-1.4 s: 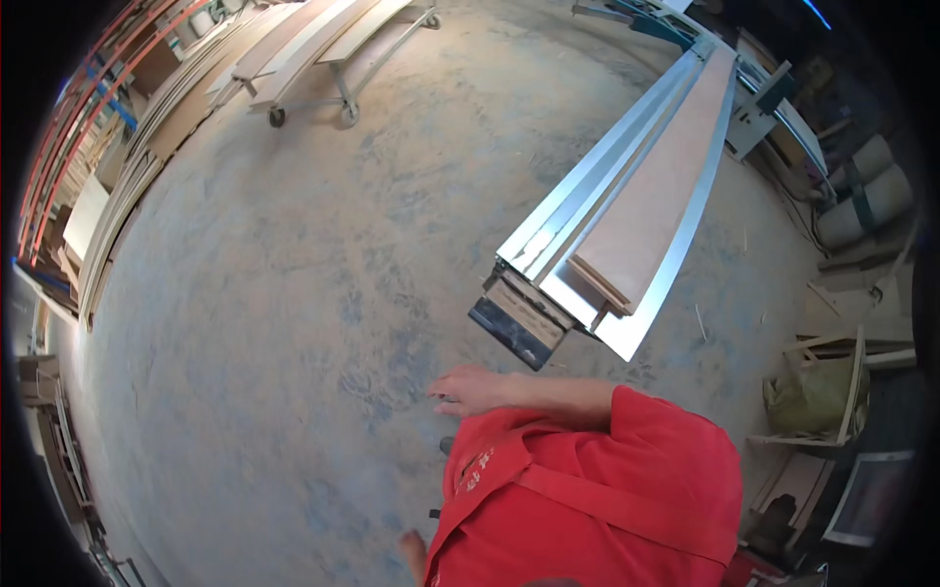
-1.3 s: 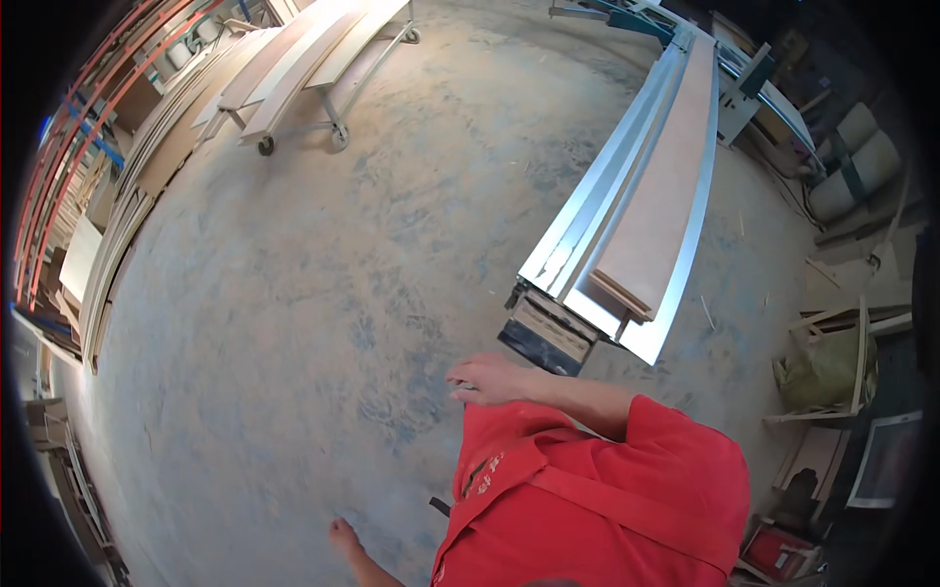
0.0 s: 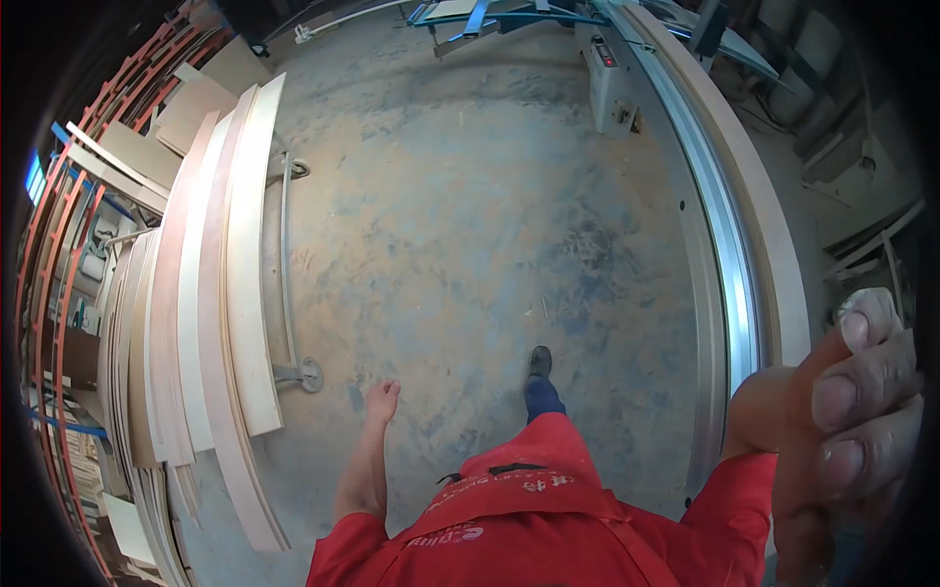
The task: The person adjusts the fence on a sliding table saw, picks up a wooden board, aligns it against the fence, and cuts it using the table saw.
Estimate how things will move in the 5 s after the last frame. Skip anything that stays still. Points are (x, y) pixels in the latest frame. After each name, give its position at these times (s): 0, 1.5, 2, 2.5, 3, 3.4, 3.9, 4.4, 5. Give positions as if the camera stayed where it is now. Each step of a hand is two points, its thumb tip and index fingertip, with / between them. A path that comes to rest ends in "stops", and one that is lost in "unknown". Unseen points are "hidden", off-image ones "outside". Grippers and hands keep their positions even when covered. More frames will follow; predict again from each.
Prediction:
left hand: (399, 390)/(397, 392) (512, 98)/(510, 103) (544, 28)/(542, 27) (549, 16)/(546, 12) stops
right hand: (830, 485)/(853, 324) outside (592, 23)/(595, 24) (576, 11)/(577, 13) (566, 4)/(566, 5) (560, 10)/(562, 12) (566, 8)/(568, 12) (588, 13)/(590, 17) (569, 10)/(571, 12)

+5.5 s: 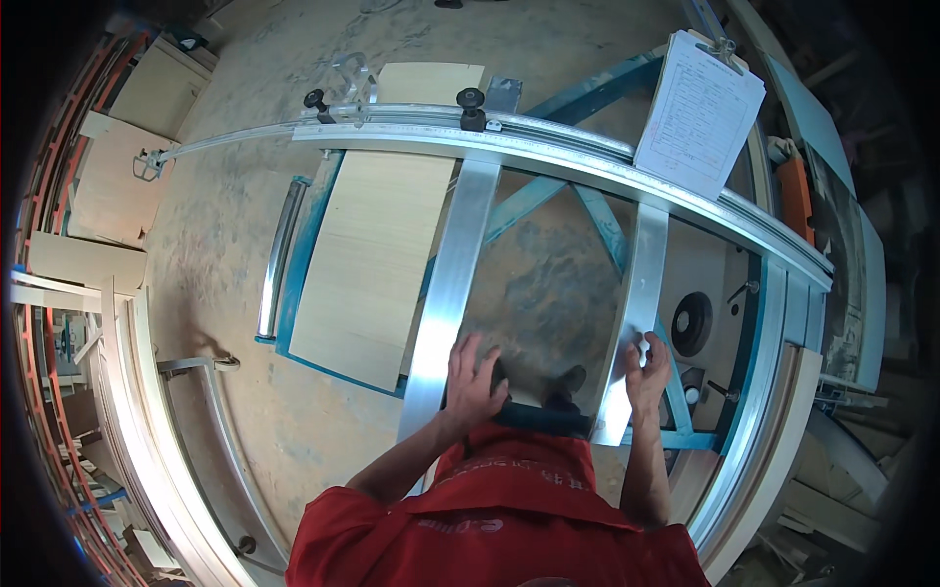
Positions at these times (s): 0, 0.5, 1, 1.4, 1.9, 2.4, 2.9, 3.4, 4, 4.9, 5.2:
left hand: (505, 385)/(500, 352) (427, 404)/(415, 378) (398, 398)/(380, 370) (313, 294)/(289, 279) (304, 298)/(288, 294) (309, 317)/(294, 313) (345, 223)/(335, 200) (481, 126)/(478, 114) (487, 124)/(480, 115) (481, 127)/(478, 105) (475, 130)/(466, 107)
right hand: (632, 347)/(645, 336) (591, 301)/(604, 290) (548, 253)/(556, 238) (508, 189)/(518, 173) (498, 155)/(514, 131) (493, 168)/(513, 139) (479, 161)/(509, 143) stops

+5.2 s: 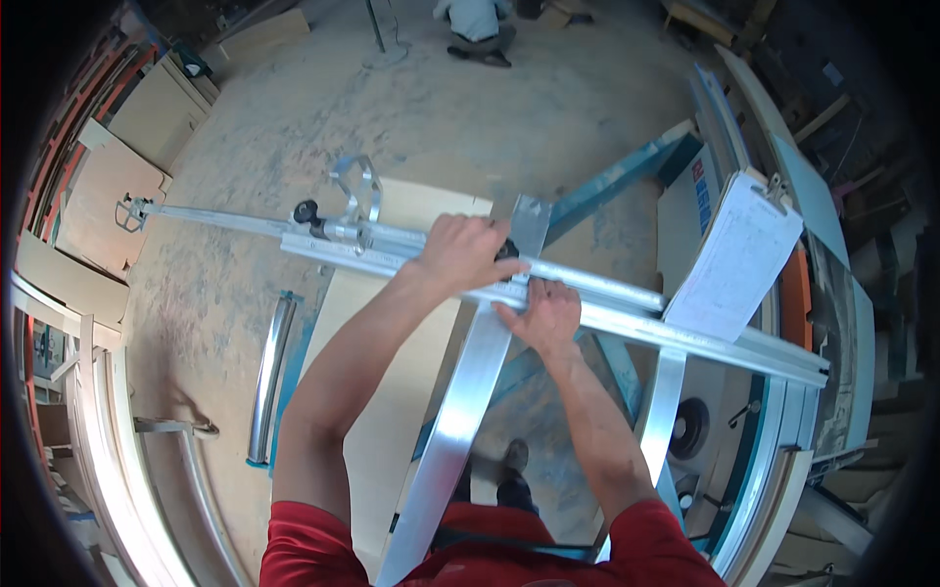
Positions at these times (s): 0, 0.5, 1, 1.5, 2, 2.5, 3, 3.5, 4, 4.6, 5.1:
short pale wooden panel: (394, 374) (394, 374) (394, 374) (394, 374) (394, 374) (394, 374) (394, 374) (381, 373) (410, 360) (398, 326) (398, 326)
black star locking knob: (505, 251) (485, 251) stops
left hand: (501, 275)/(491, 242) (443, 292)/(447, 236) (437, 289)/(439, 227) (381, 490)/(359, 468) outside outside outside (308, 461)/(317, 458) (321, 454)/(344, 468) (281, 407)/(283, 405) (300, 252)/(301, 223)
right hand: (500, 305)/(531, 286) (500, 305)/(535, 283) (490, 304)/(528, 281) (510, 274)/(549, 251) (379, 482)/(380, 451) (371, 586)/(372, 576) outside outside (393, 542)/(410, 533) (500, 325)/(527, 311) (505, 282)/(543, 265)

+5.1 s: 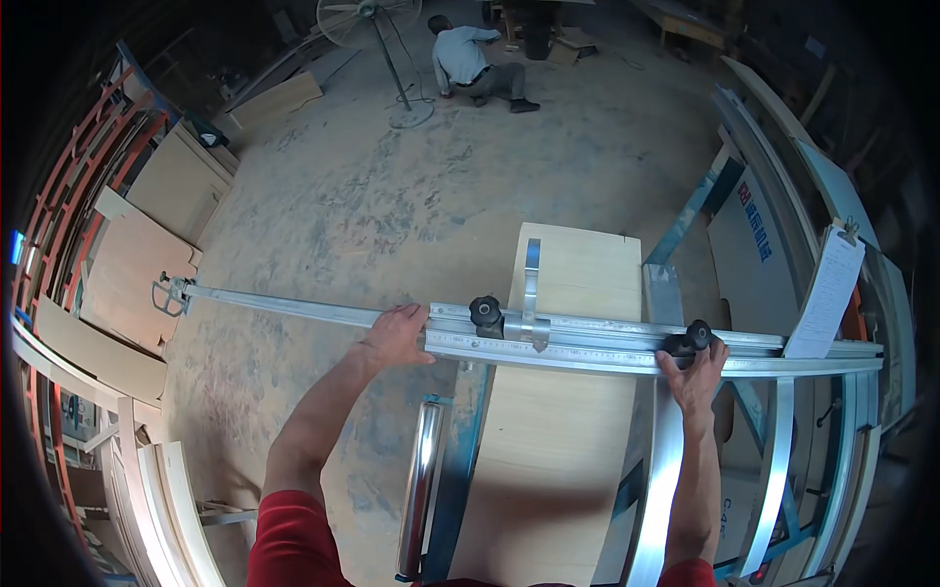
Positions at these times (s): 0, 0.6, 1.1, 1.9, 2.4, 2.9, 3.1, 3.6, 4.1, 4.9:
left hand: (427, 350)/(424, 318) (417, 347)/(417, 329) (386, 332)/(391, 320) (375, 332)/(366, 312) (381, 304)/(393, 303) (383, 302)/(387, 309) (379, 300)/(384, 307) (370, 297)/(371, 305) stops
right hand: (664, 357)/(693, 336) (660, 372)/(696, 352) (653, 364)/(688, 349) (635, 381)/(671, 355) stops

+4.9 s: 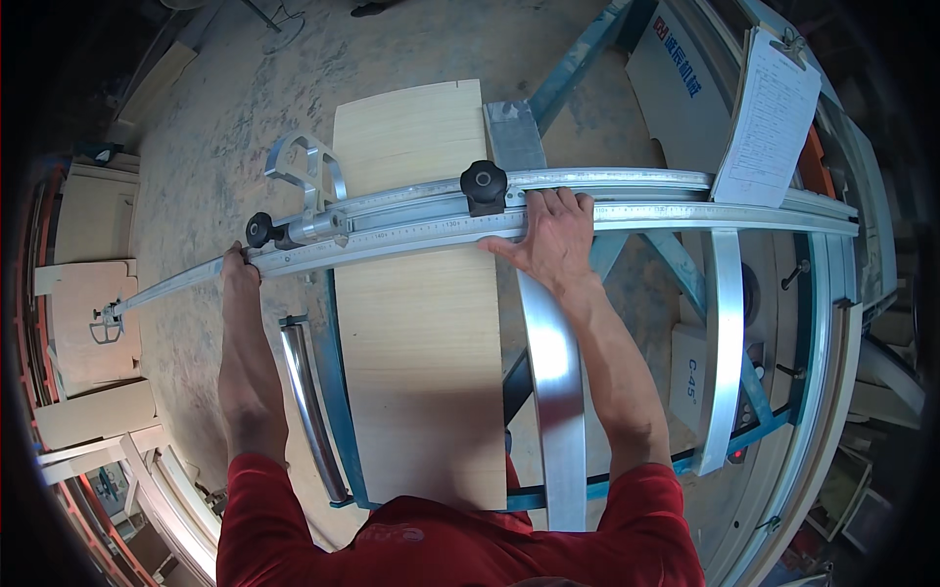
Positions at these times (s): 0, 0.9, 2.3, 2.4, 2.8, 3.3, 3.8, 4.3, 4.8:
aluminium fence extension rail with flip stops: (388, 207) (388, 207) (341, 209) (378, 212) (358, 211) (357, 223) stops
black star locking knob: (483, 182) (483, 182) (483, 182) (483, 182) (488, 177) (474, 179) (492, 175) (487, 180) (483, 217)
left hand: (237, 240)/(240, 244) (244, 239)/(251, 236) (238, 239)/(246, 236) (253, 236)/(258, 238) (256, 232)/(268, 240) (304, 387)/(287, 381) (328, 415)/(309, 405) (335, 408)/(311, 397) (346, 402)/(317, 389)
right hand: (482, 247)/(533, 206) (478, 248)/(534, 212) (488, 236)/(535, 198) (513, 225)/(544, 185) (511, 187)/(513, 153) (484, 173)/(498, 153) (500, 143)/(505, 153) (507, 135)/(508, 140) (551, 203)/(570, 185)

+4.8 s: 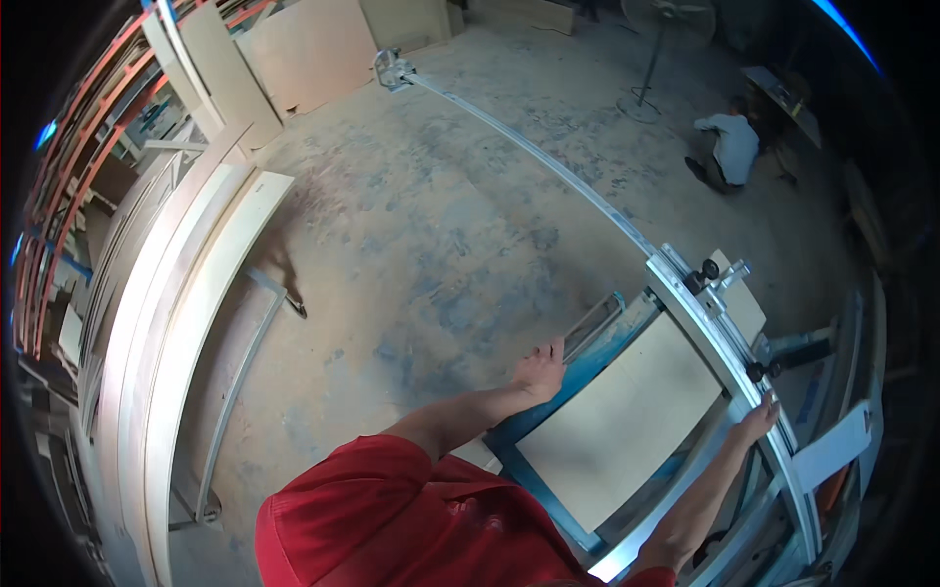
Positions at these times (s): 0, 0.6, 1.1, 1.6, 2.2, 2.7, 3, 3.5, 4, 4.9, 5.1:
left hand: (560, 371)/(556, 342) (513, 365)/(510, 352) (408, 482)/(411, 477) outside outside outside outside unknown
right hand: (764, 393)/(766, 394) (476, 542)/(485, 541) outside outside outside unknown

